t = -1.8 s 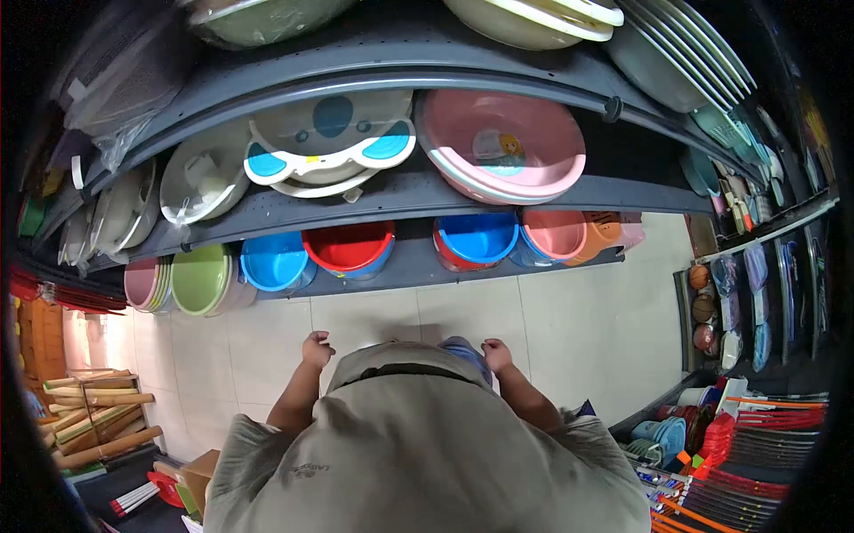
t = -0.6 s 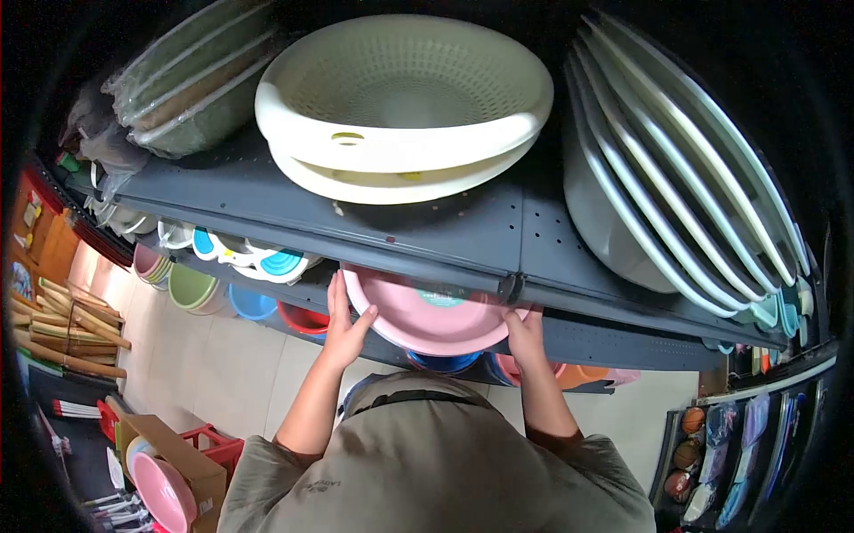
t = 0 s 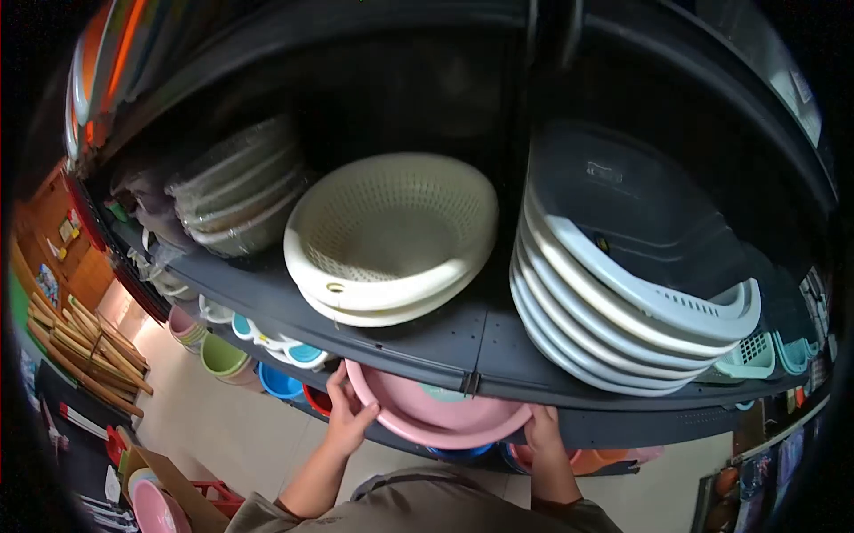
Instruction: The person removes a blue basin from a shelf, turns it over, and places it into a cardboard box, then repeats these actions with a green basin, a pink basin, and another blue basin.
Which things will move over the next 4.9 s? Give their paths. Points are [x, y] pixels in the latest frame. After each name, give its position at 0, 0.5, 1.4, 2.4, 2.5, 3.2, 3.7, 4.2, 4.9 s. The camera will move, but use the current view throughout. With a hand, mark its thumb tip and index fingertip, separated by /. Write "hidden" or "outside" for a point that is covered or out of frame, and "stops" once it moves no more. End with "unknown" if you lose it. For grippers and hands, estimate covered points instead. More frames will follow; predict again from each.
pink plastic basin with cartoon sticker: [440, 404] [432, 424] outside outside [142, 532] [132, 526] [130, 527] [147, 529] [161, 532]
left hand: [379, 404]/[342, 360] [335, 470]/[314, 407] outside unknown
right hand: [529, 397]/[530, 378] [538, 442]/[554, 394] outside/[231, 482] [157, 509]/[142, 483] [154, 502]/[139, 475] [140, 498]/[132, 475] [137, 503]/[129, 481] [153, 511]/[151, 491] [165, 510]/[173, 496]

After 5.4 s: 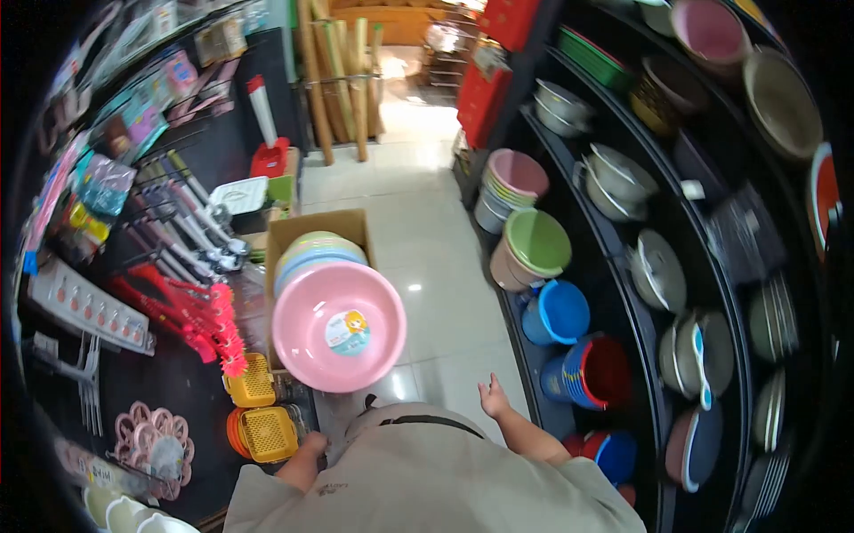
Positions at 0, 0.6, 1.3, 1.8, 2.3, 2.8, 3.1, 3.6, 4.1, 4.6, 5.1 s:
light blue plastic basin with cartoon sticker: [702, 446] [702, 446] [702, 446] [702, 446] [702, 446] [699, 440] [696, 441] [697, 445] [702, 447] [704, 446] [723, 456]
left hand: [326, 438]/[325, 437] [402, 435]/[401, 437] [480, 396]/[476, 396] [569, 381]/[568, 380] [638, 404]/[640, 399] [693, 415]/[694, 392] [688, 418]/[694, 393] [688, 419]/[694, 394] [692, 421]/[699, 395] [698, 418]/[705, 391] [714, 455]/[722, 419]
right hand: [479, 384]/[494, 372] [536, 481]/[538, 480] [519, 505]/[515, 508] [591, 482]/[584, 486] [575, 507]/[571, 507] [697, 469]/[697, 467] [692, 466]/[692, 464] [693, 467]/[697, 464] [699, 468]/[700, 465] [699, 468]/[702, 464] [714, 494]/[716, 485]

